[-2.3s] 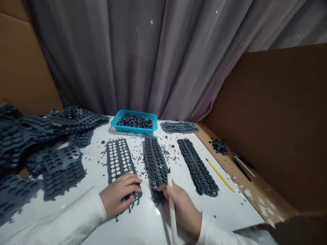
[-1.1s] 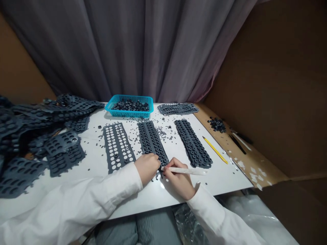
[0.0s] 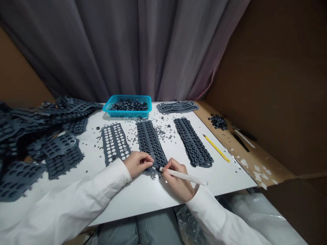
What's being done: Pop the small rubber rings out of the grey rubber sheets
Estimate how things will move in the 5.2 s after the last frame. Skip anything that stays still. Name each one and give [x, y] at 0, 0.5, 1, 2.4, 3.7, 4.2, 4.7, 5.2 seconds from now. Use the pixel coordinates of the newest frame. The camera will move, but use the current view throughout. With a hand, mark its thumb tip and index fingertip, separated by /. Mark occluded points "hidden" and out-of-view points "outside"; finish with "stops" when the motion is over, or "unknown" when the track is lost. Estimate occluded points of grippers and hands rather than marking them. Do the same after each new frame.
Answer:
white pen-shaped tool: [184, 176] [186, 176] [181, 168] [180, 169] [180, 169] [179, 178] [208, 125] hidden
left hand: [152, 164]/[153, 164] [151, 163]/[154, 164] [149, 166]/[153, 164] [149, 165]/[153, 163] [146, 154]/[147, 156] [147, 154]/[148, 160] [150, 156]/[150, 155] [149, 158]/[149, 161]
right hand: [165, 169]/[167, 173] [165, 168]/[168, 172] [162, 164]/[164, 167] [163, 165]/[164, 167] [162, 163]/[164, 167] [166, 158]/[161, 157] [200, 125]/[206, 123] [230, 104]/[228, 110]

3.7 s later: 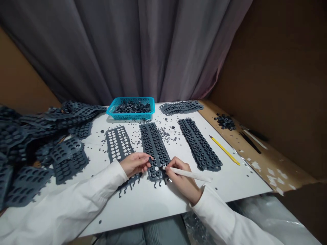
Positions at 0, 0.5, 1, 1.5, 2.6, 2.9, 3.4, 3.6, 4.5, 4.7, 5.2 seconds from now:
white pen-shaped tool: [186, 174] [187, 184] [215, 126] hidden [176, 152] [174, 154] [175, 154] [181, 154] [180, 158] [182, 159] [175, 167]
handful of small rubber rings: hidden hidden hidden hidden hidden hidden hidden [149, 153] [152, 156] [153, 154] [156, 149]
left hand: [151, 158]/[152, 159] [152, 159]/[153, 164] [155, 160]/[155, 159] [154, 162]/[154, 164] [155, 165]/[156, 164] [156, 164]/[156, 166] [149, 149]/[148, 151] [150, 151]/[150, 153] [148, 151]/[153, 156] [147, 151]/[153, 156] [143, 146]/[161, 151]
right hand: [167, 167]/[170, 171] [172, 162]/[167, 161] [206, 126]/[213, 124] [238, 103]/[236, 110] [161, 152]/[163, 162] [162, 154]/[166, 164] [162, 153]/[164, 163] [164, 150]/[163, 159] [162, 152]/[160, 149] [163, 151]/[161, 147] [156, 156]/[166, 151]

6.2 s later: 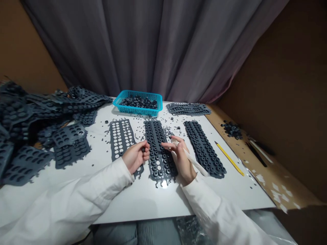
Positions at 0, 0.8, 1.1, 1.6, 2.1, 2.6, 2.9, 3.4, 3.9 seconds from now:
white pen-shaped tool: [194, 163] [183, 157] [182, 157] [184, 154] [183, 155] [183, 156] [181, 157] [182, 151] [181, 153]
handful of small rubber rings: hidden hidden hidden [148, 147] [151, 150] [149, 146] [148, 144] [146, 140] hidden
left hand: [149, 142]/[150, 147] [158, 158]/[159, 159] [156, 149]/[157, 151] [153, 143]/[154, 145] [152, 146]/[156, 147] [157, 155]/[158, 156] [156, 144]/[156, 144] [152, 136]/[152, 139] [157, 151]/[157, 153]
right hand: [178, 143]/[172, 139] [168, 149]/[168, 161] [170, 149]/[168, 159] [170, 146]/[166, 154] [169, 147]/[166, 155] [169, 147]/[167, 157] [169, 148]/[169, 158] [168, 143]/[165, 151] [168, 144]/[165, 152]

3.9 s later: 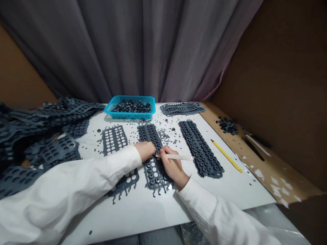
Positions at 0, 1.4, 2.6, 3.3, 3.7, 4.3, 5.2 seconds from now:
white pen-shaped tool: [176, 157] [175, 166] [170, 166] [172, 164] [177, 154] [173, 148] [171, 151]
left hand: [152, 157]/[152, 158] [139, 156]/[152, 147] [141, 160]/[153, 149] [140, 144]/[147, 139] unknown
right hand: [162, 149]/[160, 157] [160, 144]/[155, 142] [156, 151]/[164, 148] [159, 148]/[166, 147] [167, 139]/[163, 137] [163, 145]/[159, 150] [162, 146]/[160, 154]

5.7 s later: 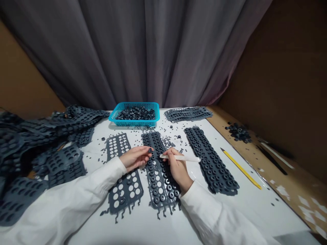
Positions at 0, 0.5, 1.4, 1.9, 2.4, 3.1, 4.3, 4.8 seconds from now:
white pen-shaped tool: [180, 158] [179, 158] [177, 161] [177, 154] [176, 150] [176, 151] [173, 150] [172, 151]
handful of small rubber rings: [150, 150] [149, 153] hidden hidden [143, 147] hidden hidden hidden
left hand: [150, 148]/[153, 150] [150, 150]/[152, 154] [154, 159]/[155, 160] [144, 141]/[144, 142] [146, 146]/[149, 143] [152, 155]/[154, 154] [151, 143]/[146, 143] [153, 150]/[153, 152]
right hand: [169, 150]/[164, 157] [168, 151]/[163, 157] [165, 154]/[162, 161] [166, 148]/[162, 155] [163, 146]/[161, 154] stops

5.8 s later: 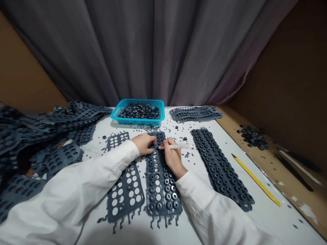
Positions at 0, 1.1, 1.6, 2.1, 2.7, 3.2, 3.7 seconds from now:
handful of small rubber rings: hidden [141, 134] hidden hidden hidden [149, 129] hidden
left hand: [153, 150]/[155, 147] [146, 128]/[144, 132] [154, 143]/[155, 143] [154, 146]/[155, 145] [153, 130]/[151, 130] [152, 123]/[154, 128] unknown

